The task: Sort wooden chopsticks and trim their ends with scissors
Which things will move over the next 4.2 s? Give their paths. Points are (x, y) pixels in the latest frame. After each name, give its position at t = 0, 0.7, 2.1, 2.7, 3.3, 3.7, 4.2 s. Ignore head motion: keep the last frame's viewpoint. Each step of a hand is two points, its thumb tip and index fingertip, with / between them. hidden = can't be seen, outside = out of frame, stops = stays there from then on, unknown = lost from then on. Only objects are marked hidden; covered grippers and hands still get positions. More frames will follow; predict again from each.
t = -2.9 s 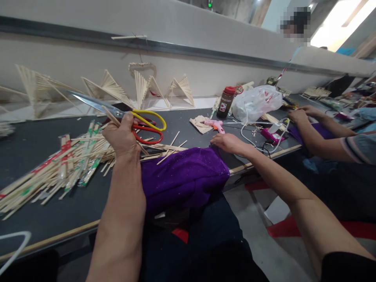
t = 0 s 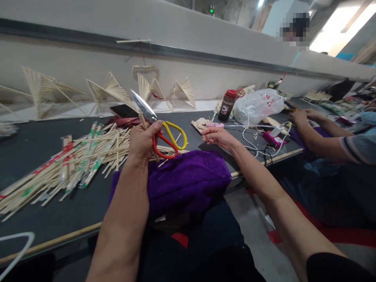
scissors with red and yellow handles: (156, 125) (178, 141) (177, 148) stops
small bunch of wooden chopsticks: (145, 128) (166, 143) (155, 144) (158, 143) (153, 142) (158, 141) (156, 142)
left hand: (163, 123)/(160, 127) (182, 136)/(178, 143) (172, 131)/(171, 134) (176, 134)/(177, 134) (164, 123)/(163, 130) (169, 124)/(170, 136) (172, 129)/(169, 138)
right hand: (206, 138)/(204, 134) (193, 124)/(198, 133) (181, 127)/(179, 125) (174, 127)/(174, 123) (188, 120)/(186, 117) (172, 129)/(171, 131) (175, 133)/(171, 131)

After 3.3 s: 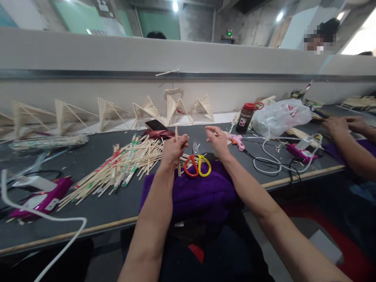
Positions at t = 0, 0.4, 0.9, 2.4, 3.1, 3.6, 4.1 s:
small bunch of wooden chopsticks: (178, 150) (182, 150) (181, 151) (184, 150) (183, 151) (160, 143) (175, 144)
left hand: (188, 135)/(187, 140) (192, 135)/(192, 145) (194, 139)/(192, 147) (195, 138)/(196, 142) (194, 141)/(193, 144) (170, 131)/(171, 134) (184, 135)/(181, 138)
right hand: (208, 132)/(206, 129) (195, 140)/(193, 141) (196, 143)/(193, 141) (197, 136)/(199, 143) (194, 142)/(189, 136) (189, 154)/(183, 154) (185, 137)/(180, 129)

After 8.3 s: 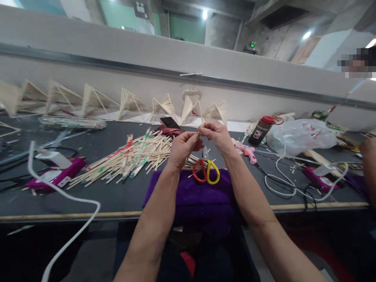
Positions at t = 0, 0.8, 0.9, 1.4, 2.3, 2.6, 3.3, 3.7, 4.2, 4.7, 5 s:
scissors with red and yellow handles: (206, 161) (206, 161) (206, 161) (206, 161) (206, 161) (206, 161) (206, 160) (218, 134) (210, 146) stops
small bunch of wooden chopsticks: (196, 143) (187, 150) (185, 146) (183, 140) (168, 145) (168, 144) (171, 141) (181, 133) (189, 137) (194, 137) (194, 137)
left hand: (200, 134)/(200, 137) (188, 129)/(190, 133) (183, 128)/(186, 131) (182, 127)/(185, 129) (153, 131)/(156, 130) (154, 132)/(157, 131) (168, 125)/(172, 126) (185, 131)/(189, 131) (193, 137)/(197, 136) (196, 139)/(197, 138) (196, 140)/(198, 138)
right hand: (200, 130)/(201, 133) (197, 137)/(197, 141) (191, 148)/(192, 152) (182, 161)/(187, 164) (187, 161)/(184, 160) (186, 159)/(187, 160) (210, 165)/(210, 151) (209, 147)/(214, 128) (207, 158)/(208, 143) stops

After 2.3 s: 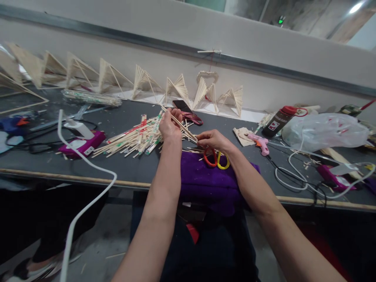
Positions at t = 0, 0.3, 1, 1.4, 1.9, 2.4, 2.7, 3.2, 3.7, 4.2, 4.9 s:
scissors with red and yellow handles: (217, 154) (217, 154) (216, 145) (237, 117) (230, 129) (232, 131) stops
small bunch of wooden chopsticks: (181, 126) (181, 125) (185, 122) (196, 114) (203, 119) (208, 120) stops
left hand: (167, 111)/(170, 110) (168, 112)/(170, 111) (184, 105)/(187, 106) (201, 112)/(204, 113) (208, 119)/(211, 120) (210, 122)/(211, 122) (210, 123)/(212, 122) (211, 124)/(211, 124) (212, 125)/(211, 124) (212, 125)/(211, 121) (211, 124)/(211, 125)
right hand: (199, 144)/(196, 142) (197, 142)/(199, 143) (221, 151)/(222, 137) (224, 131)/(230, 112) (219, 143)/(222, 128) (219, 141)/(220, 129) (219, 141)/(220, 129) (219, 141)/(220, 130) (222, 141)/(219, 134) (219, 140)/(220, 132) (219, 142)/(219, 133)

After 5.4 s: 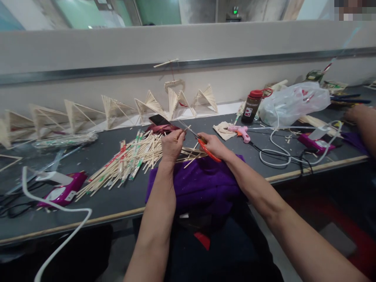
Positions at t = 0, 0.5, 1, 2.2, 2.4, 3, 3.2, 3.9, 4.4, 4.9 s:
left hand: (185, 133)/(186, 134) (184, 134)/(184, 133) (184, 133)/(185, 131) (185, 134)/(186, 136) (186, 134)/(186, 139) (187, 134)/(187, 139) (187, 135)/(187, 136) (187, 135)/(187, 141) stops

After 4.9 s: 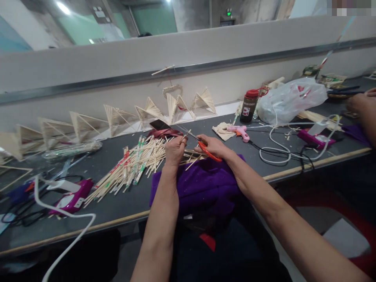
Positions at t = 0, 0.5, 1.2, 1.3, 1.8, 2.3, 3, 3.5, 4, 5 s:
scissors with red and yellow handles: (199, 141) (199, 141) (198, 140) (198, 140) (198, 141) (198, 141) (199, 141) (198, 141) (199, 149) (201, 153)
small bunch of wooden chopsticks: (183, 139) (183, 139) (182, 139) (183, 139) (184, 139) (184, 139) (184, 139) (183, 139) (183, 140) (194, 146)
left hand: (186, 139)/(186, 145) (186, 140)/(187, 147) (185, 140)/(186, 144) (185, 139)/(186, 145) (186, 139)/(187, 145) (187, 140)/(187, 145) (187, 139)/(187, 147) (185, 139)/(186, 146) (186, 140)/(187, 143) (199, 145)/(200, 148)
right hand: (197, 151)/(196, 140) (199, 150)/(195, 141) (196, 151)/(196, 140) (196, 151)/(197, 140) (201, 148)/(196, 142) (200, 147)/(197, 142) (199, 149)/(196, 141) (198, 150)/(196, 140) (202, 150)/(201, 139) (202, 136)/(207, 144)

